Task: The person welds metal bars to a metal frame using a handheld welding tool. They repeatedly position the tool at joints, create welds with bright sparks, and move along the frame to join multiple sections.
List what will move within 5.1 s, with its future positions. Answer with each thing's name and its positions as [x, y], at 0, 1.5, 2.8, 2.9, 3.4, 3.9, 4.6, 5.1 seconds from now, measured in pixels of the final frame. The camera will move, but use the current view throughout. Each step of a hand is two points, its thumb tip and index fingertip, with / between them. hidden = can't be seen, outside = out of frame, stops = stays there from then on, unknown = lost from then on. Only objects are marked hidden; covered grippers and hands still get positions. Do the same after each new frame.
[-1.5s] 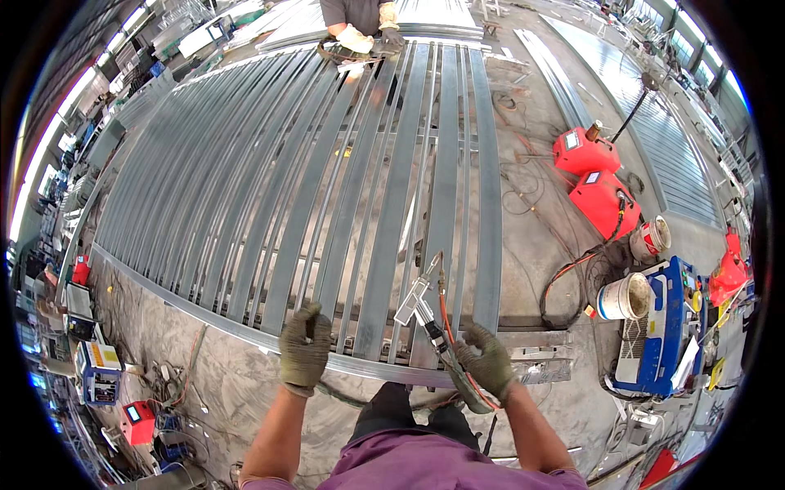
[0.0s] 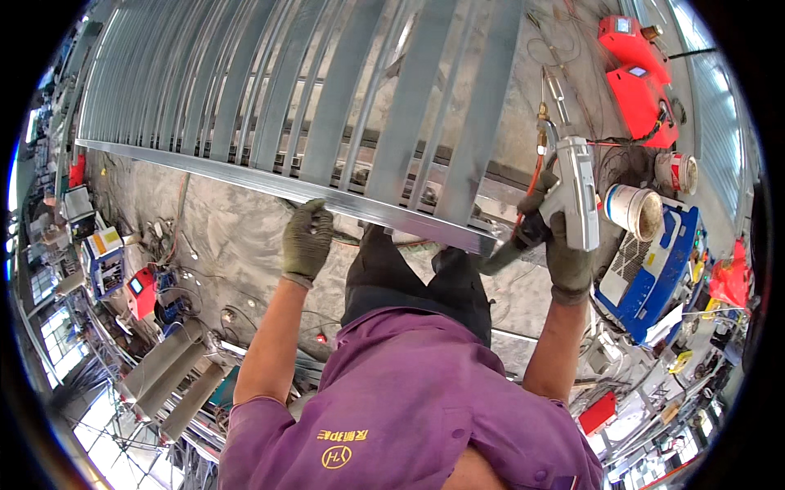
silver handheld welding gun with hose: [574, 190] [527, 212] [513, 208] [513, 208] [515, 208] [517, 209] [521, 210] [522, 213]
left hand: [326, 216]/[322, 201] [466, 161]/[439, 162] stops
right hand: [559, 210]/[544, 183] [526, 241]/[515, 229] [511, 235]/[501, 221] [511, 237]/[501, 222] [512, 236]/[502, 221] [514, 237]/[504, 226] [517, 239]/[508, 230] [519, 243]/[510, 229]

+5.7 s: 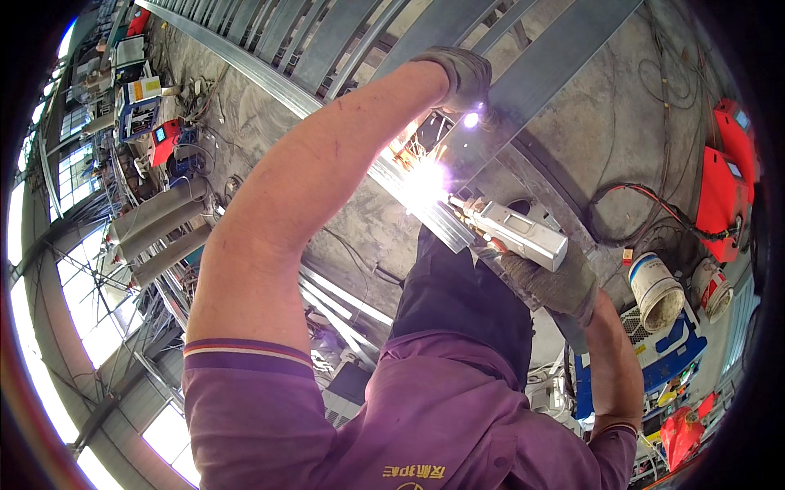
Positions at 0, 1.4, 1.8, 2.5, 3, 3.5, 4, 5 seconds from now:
silver handheld welding gun with hose: [514, 232] [521, 242] [522, 244] [527, 250] [529, 252] [589, 270] [637, 229] [597, 242]
left hand: [487, 123]/[463, 107] [483, 123]/[461, 102] [484, 123]/[458, 105] [486, 127]/[454, 108] [484, 125]/[455, 107] [480, 100]/[444, 99] [538, 339]/[542, 295] [453, 479]/[493, 379]
right hand: [503, 261]/[502, 237] [510, 268]/[510, 244] [512, 271]/[512, 247] [516, 273]/[513, 250] [517, 276]/[516, 251] [566, 303]/[569, 285] [605, 253]/[596, 236] [605, 240]/[583, 227]

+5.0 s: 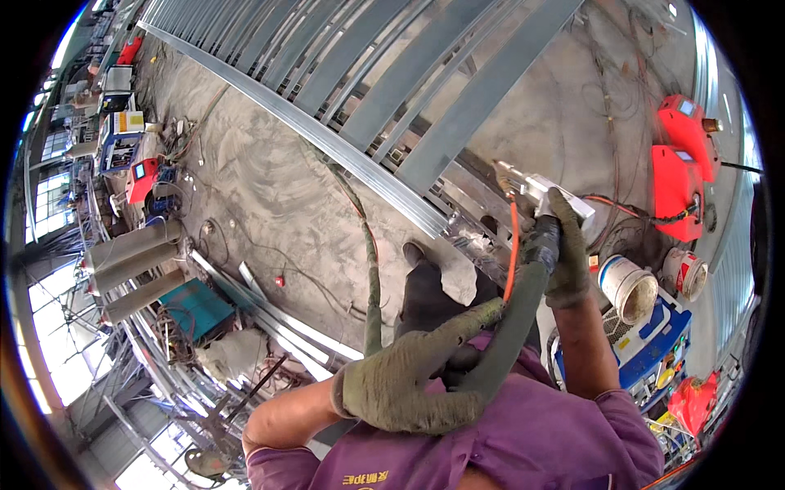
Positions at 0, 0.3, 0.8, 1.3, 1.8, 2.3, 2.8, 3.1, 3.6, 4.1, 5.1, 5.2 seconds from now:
silver handheld welding gun with hose: [549, 200] [511, 218] [491, 217] stops
left hand: [484, 409]/[491, 311] [519, 447]/[526, 346] [543, 422]/[535, 339] [547, 411]/[527, 328] [536, 412]/[520, 331] [547, 422]/[547, 331] [543, 410]/[530, 331] [540, 410]/[527, 331] [565, 408]/[553, 308] [556, 415]/[550, 320] [541, 408]/[541, 332] [541, 408]/[541, 332]
right hand: [555, 194]/[536, 193] [520, 212]/[506, 221] [501, 210]/[482, 220] [496, 209]/[481, 219] [497, 207]/[481, 226] [504, 208]/[485, 229] [495, 207]/[478, 220] [498, 206]/[481, 220] [500, 202]/[481, 223] stops

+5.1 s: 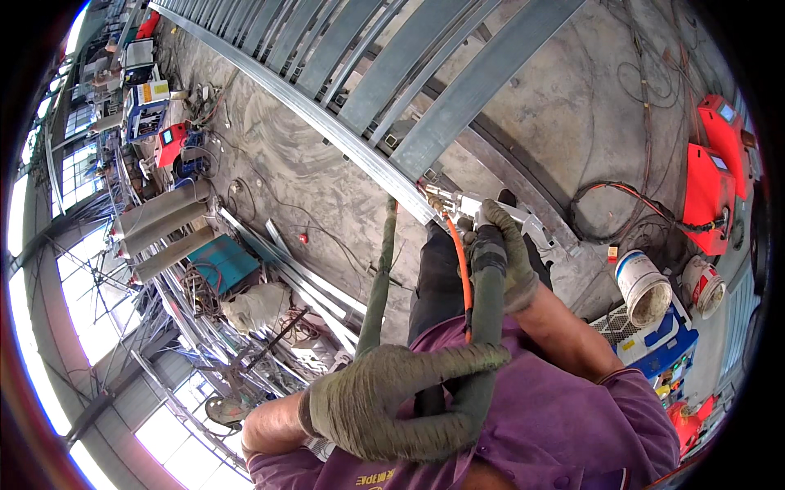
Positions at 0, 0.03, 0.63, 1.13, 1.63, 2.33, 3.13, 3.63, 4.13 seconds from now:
silver handheld welding gun with hose: [481, 209] [481, 209] [481, 208] [483, 208] [481, 211] [477, 208] [483, 185] [645, 81] [503, 217]
left hand: [455, 421]/[477, 350] [455, 420]/[478, 350] [473, 420]/[500, 341] [475, 422]/[506, 346] [473, 442]/[508, 365] [462, 429]/[495, 357] [471, 435]/[501, 349] [398, 194]/[393, 185] [419, 112]/[410, 110]
right hand: [495, 202]/[469, 220] [495, 202]/[470, 220] [490, 202]/[475, 218] [493, 201]/[467, 218] [495, 206]/[469, 223] [491, 204]/[478, 220] [505, 180]/[480, 194] [635, 108]/[609, 118] [485, 250]/[487, 239]

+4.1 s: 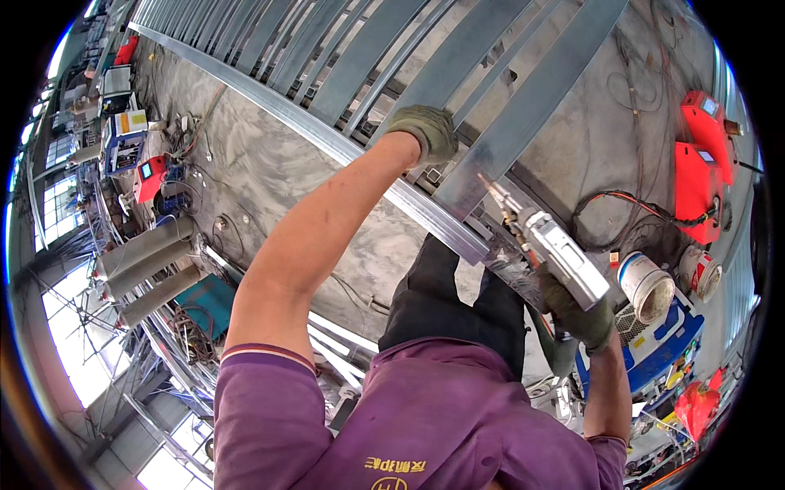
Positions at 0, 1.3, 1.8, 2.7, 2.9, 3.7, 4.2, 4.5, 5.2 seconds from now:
silver handheld welding gun with hose: [557, 251] [585, 156] [544, 166] [524, 199] hidden hidden hidden hidden hidden
left hand: [452, 140]/[436, 138] [431, 177]/[409, 159] [396, 179]/[367, 182] [402, 188]/[385, 192] [447, 198]/[399, 173] [448, 183]/[420, 162] [453, 181]/[422, 164] [403, 194]/[370, 182] [322, 105]/[307, 104]
right hand: [543, 287]/[541, 275] [566, 151]/[562, 156] [522, 168]/[529, 174] [526, 200]/[532, 195] [497, 203]/[493, 170] [432, 162]/[431, 145] [446, 155]/[440, 142] [528, 162]/[527, 151] [508, 203]/[516, 201]

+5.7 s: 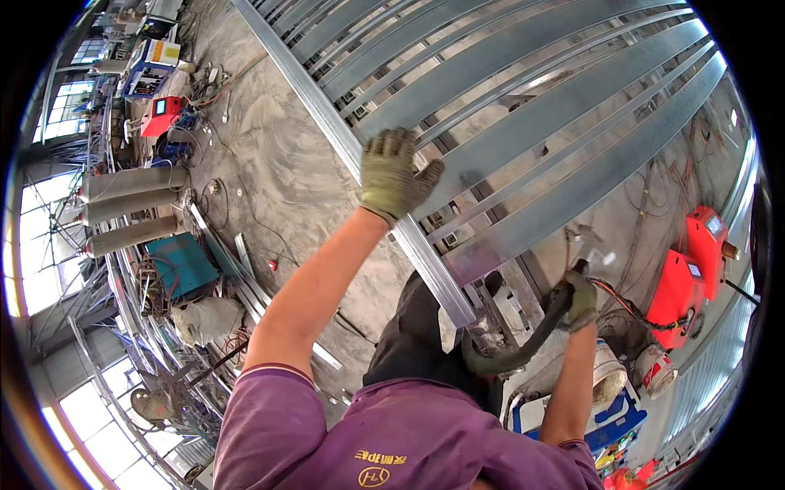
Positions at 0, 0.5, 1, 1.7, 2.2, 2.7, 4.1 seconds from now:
silver handheld welding gun with hose: [589, 249] [650, 280] [667, 297] [541, 312] [512, 279] stops
left hand: [431, 158]/[406, 129] [469, 177]/[418, 130] [463, 200]/[464, 127] [480, 211]/[508, 143] unknown
right hand: [569, 272]/[566, 276] [607, 321]/[608, 315] [633, 318]/[631, 313] [532, 343]/[534, 318] [497, 306]/[497, 286] [493, 307]/[492, 286] [489, 303]/[485, 282]

